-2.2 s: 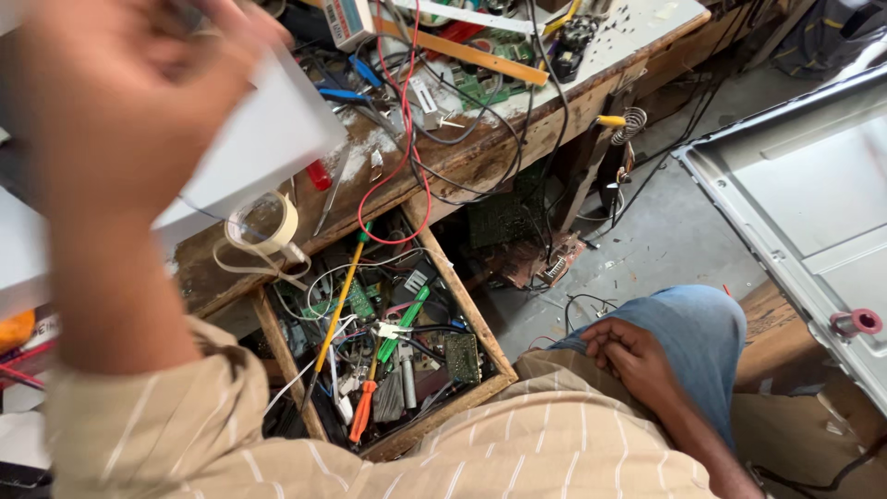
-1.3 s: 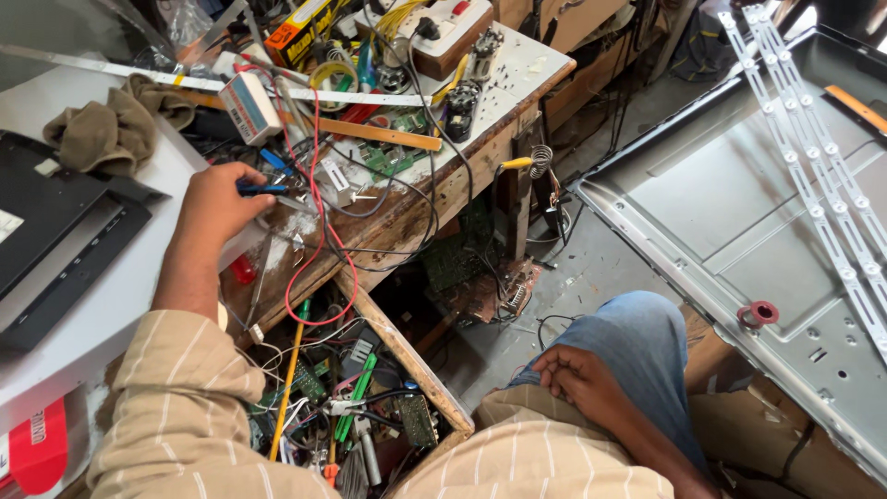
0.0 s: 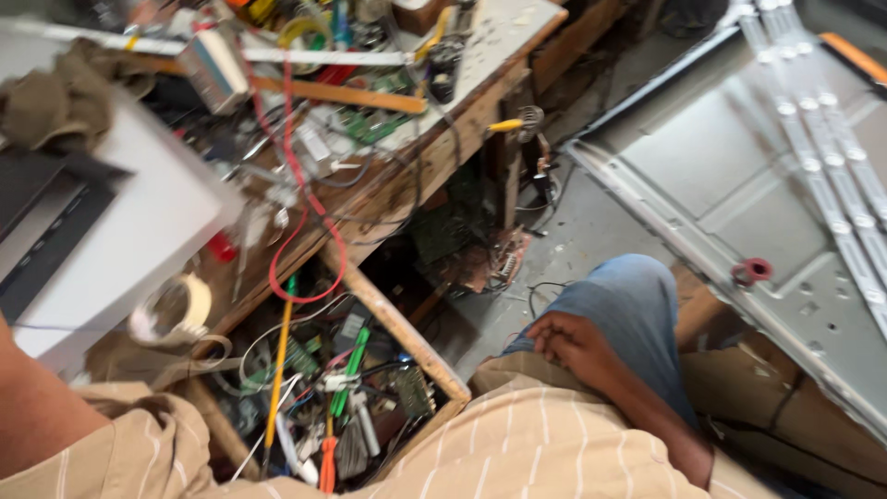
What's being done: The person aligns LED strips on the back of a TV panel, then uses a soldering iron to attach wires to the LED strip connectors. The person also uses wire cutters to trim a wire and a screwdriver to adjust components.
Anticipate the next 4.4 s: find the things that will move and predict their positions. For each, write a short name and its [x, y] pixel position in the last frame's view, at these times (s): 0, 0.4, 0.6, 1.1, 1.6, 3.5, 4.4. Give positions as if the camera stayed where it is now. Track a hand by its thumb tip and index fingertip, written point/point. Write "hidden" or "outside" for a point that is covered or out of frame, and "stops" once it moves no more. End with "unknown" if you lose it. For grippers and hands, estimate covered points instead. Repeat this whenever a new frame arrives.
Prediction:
blue-handled wire cutters: hidden [232, 206] [542, 346] [665, 351] [662, 346] [621, 390] [656, 396]
thin blue wire with white connector: hidden [182, 208] [431, 325] [403, 315] [22, 493] hidden [385, 174]
left hand: [54, 91]/[50, 56] [148, 239]/[153, 194] [445, 326]/[475, 293] [442, 214]/[448, 192] outside/[40, 372] unknown
right hand: [542, 334]/[518, 330] [546, 328]/[523, 319] [572, 343]/[542, 306] [619, 368]/[601, 352] [610, 370]/[597, 357] [592, 391]/[595, 370] [613, 401]/[612, 382]

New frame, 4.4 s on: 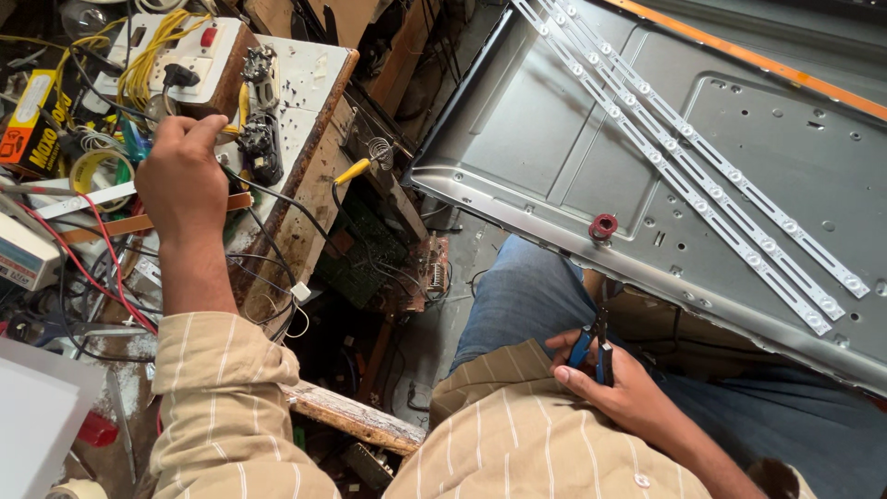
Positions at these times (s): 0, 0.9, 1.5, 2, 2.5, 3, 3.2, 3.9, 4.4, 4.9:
blue-handled wire cutters: [595, 347] [578, 342] [562, 348] [585, 335] [590, 346] [594, 347] [594, 347] [588, 370] [590, 383] [593, 370]
thin blue wire with white connector: [263, 259] [412, 270] [496, 294] [561, 312] [577, 323] [577, 315] [580, 316] [558, 328] [591, 342] [560, 325]
small round flux tin: hidden [446, 217] [573, 192] stops
left hand: [204, 131]/[221, 114] [394, 206]/[408, 200] [531, 202]/[550, 162] [533, 327]/[545, 307] [560, 327]/[562, 322] [562, 320]/[564, 315] [562, 322]/[564, 317] [556, 346]/[550, 324] [574, 360]/[528, 359] [558, 325]/[554, 318]
right hand: [559, 371]/[554, 351] [548, 365]/[549, 343] [571, 365]/[545, 353] [576, 358]/[572, 302] [578, 366]/[575, 315] [582, 366]/[578, 318] [579, 366]/[578, 317] [556, 389]/[570, 365] [564, 397]/[562, 383] [582, 387]/[562, 337]

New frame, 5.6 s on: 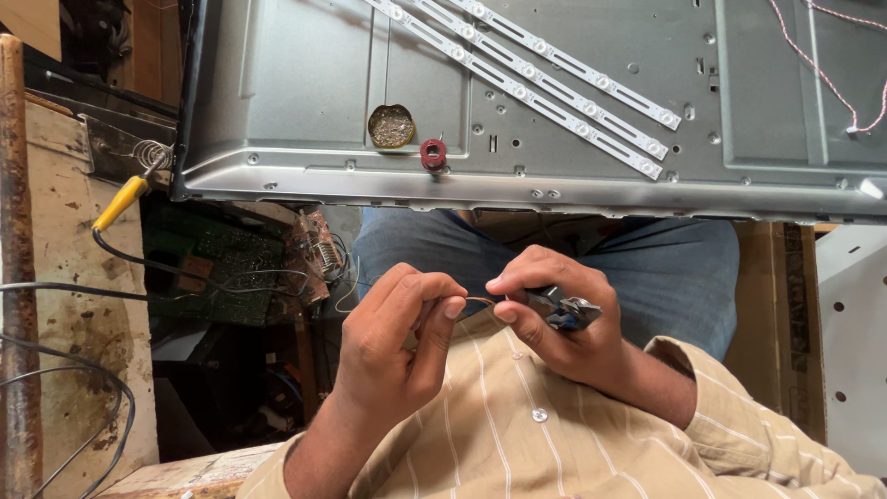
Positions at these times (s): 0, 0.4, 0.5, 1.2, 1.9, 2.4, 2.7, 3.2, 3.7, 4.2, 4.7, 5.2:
blue-handled wire cutters: [561, 308] [556, 311] [555, 308] [564, 283] [526, 297] [541, 273] [554, 268] [582, 298] [608, 274] [602, 269] [625, 255] [616, 261]
thin blue wire with white connector: [471, 298] [471, 299] [472, 301] [482, 311] [476, 289] [479, 289] [487, 291] [490, 291] [501, 279] [486, 281] [508, 271] [489, 279]
left hand: [460, 296]/[455, 293] [460, 300]/[455, 300] [460, 302]/[456, 302] [468, 313]/[465, 313] [464, 288]/[466, 295] [463, 289]/[470, 295] [474, 304]/[494, 300] [482, 311]/[470, 303] [472, 304]/[480, 289] [467, 296]/[437, 303] [484, 302]/[487, 282] [480, 294]/[452, 299]
right hand: [497, 312]/[499, 285] [498, 314]/[498, 293] [501, 306]/[500, 295] [513, 288]/[500, 276] [485, 301]/[490, 291] [493, 295]/[480, 252] [497, 286]/[493, 258] [522, 265]/[541, 276] [524, 261]/[554, 258] [523, 259]/[551, 255] [537, 245]/[576, 243] [527, 252]/[566, 249]

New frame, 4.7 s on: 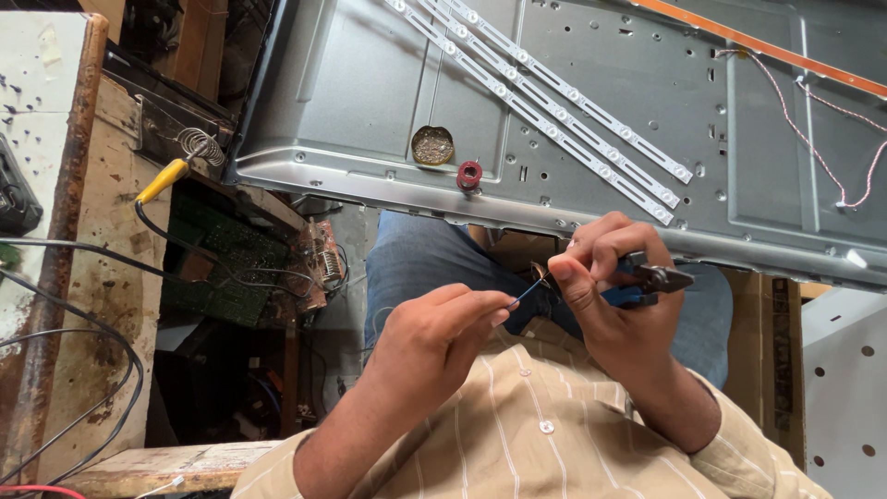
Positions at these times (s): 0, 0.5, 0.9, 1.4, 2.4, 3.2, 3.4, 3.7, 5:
blue-handled wire cutters: [643, 283] [635, 286] [640, 287] [634, 261] [695, 126] stops
thin blue wire with white connector: [528, 290] [510, 295] [523, 292] [500, 301] [485, 262] [466, 276] [462, 271] [460, 264] [176, 390]
left hand: [501, 316]/[506, 298] [497, 309]/[471, 310] [512, 311]/[512, 294] [506, 312]/[469, 317] [473, 302]/[476, 259] [471, 302]/[443, 269] [474, 302]/[444, 257] [478, 305]/[446, 233] [185, 406]/[185, 364]
right hand: [558, 268]/[594, 270] [548, 273]/[586, 274] [549, 273]/[588, 273] [556, 251]/[585, 241] [609, 156]/[588, 149] [489, 258]/[468, 262] [484, 264]/[459, 265] [489, 273]/[469, 284] [156, 187]/[180, 190]

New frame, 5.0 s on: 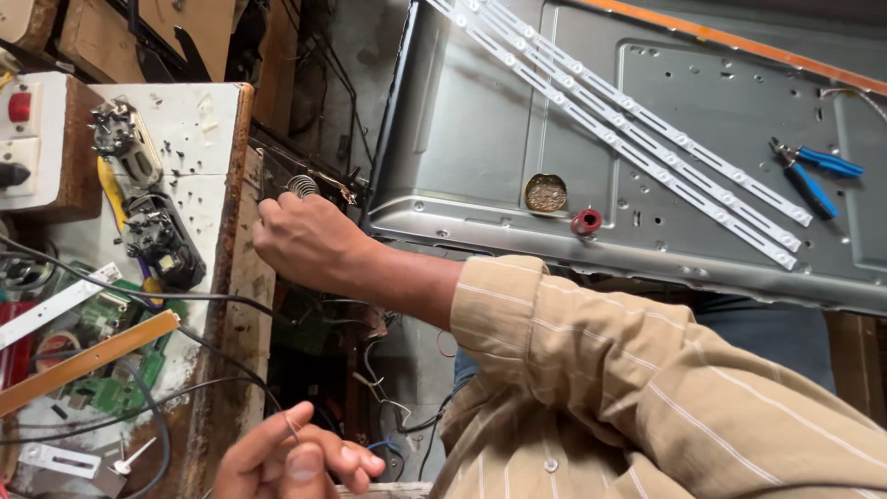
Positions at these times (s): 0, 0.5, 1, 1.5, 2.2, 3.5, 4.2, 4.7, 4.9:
thin blue wire with white connector: [294, 432] [320, 413] [508, 202] [525, 193] [536, 204] stops
yellow soldering iron: hidden [712, 276] [881, 205] [722, 220] [689, 248] [660, 243] [662, 244] stops
left hand: [303, 448]/[300, 405] [311, 429]/[308, 397] [521, 200]/[517, 193] [524, 196]/[517, 196] [533, 202]/[525, 205] [539, 205]/[525, 215] stops
right hand: [266, 231]/[285, 233] [719, 307]/[729, 270] outside [722, 243]/[748, 241] [683, 280]/[713, 275] [656, 277]/[670, 271] [658, 277]/[670, 272] [662, 276]/[677, 271] [663, 277]/[680, 272]

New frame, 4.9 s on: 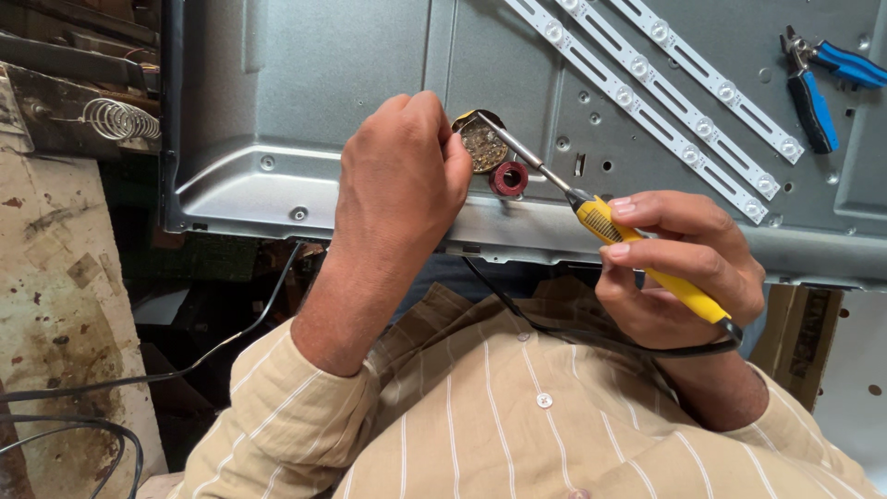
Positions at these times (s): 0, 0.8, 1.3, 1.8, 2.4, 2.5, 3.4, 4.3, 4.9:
thin blue wire with white connector: [459, 128] [459, 124] [456, 128] [448, 162] hidden hidden hidden hidden hidden
yellow soldering iron: [606, 226] [595, 223] [597, 223] [668, 215] outside outside outside outside outside
small red solder spool: [509, 179] [509, 179] [509, 179] [509, 179] [499, 173] [485, 169] [684, 197] hidden hidden
left hand: [452, 133]/[437, 148] [459, 128]/[441, 142] [450, 135]/[436, 150] [437, 165]/[419, 173] [492, 183]/[469, 140] [491, 183]/[462, 141] [661, 211]/[651, 193] [675, 163]/[695, 157] [682, 173]/[716, 142]
right hand: [602, 242]/[621, 245] [592, 234]/[603, 242] [595, 241]/[604, 248] [670, 232]/[706, 218] outside outside outside outside outside

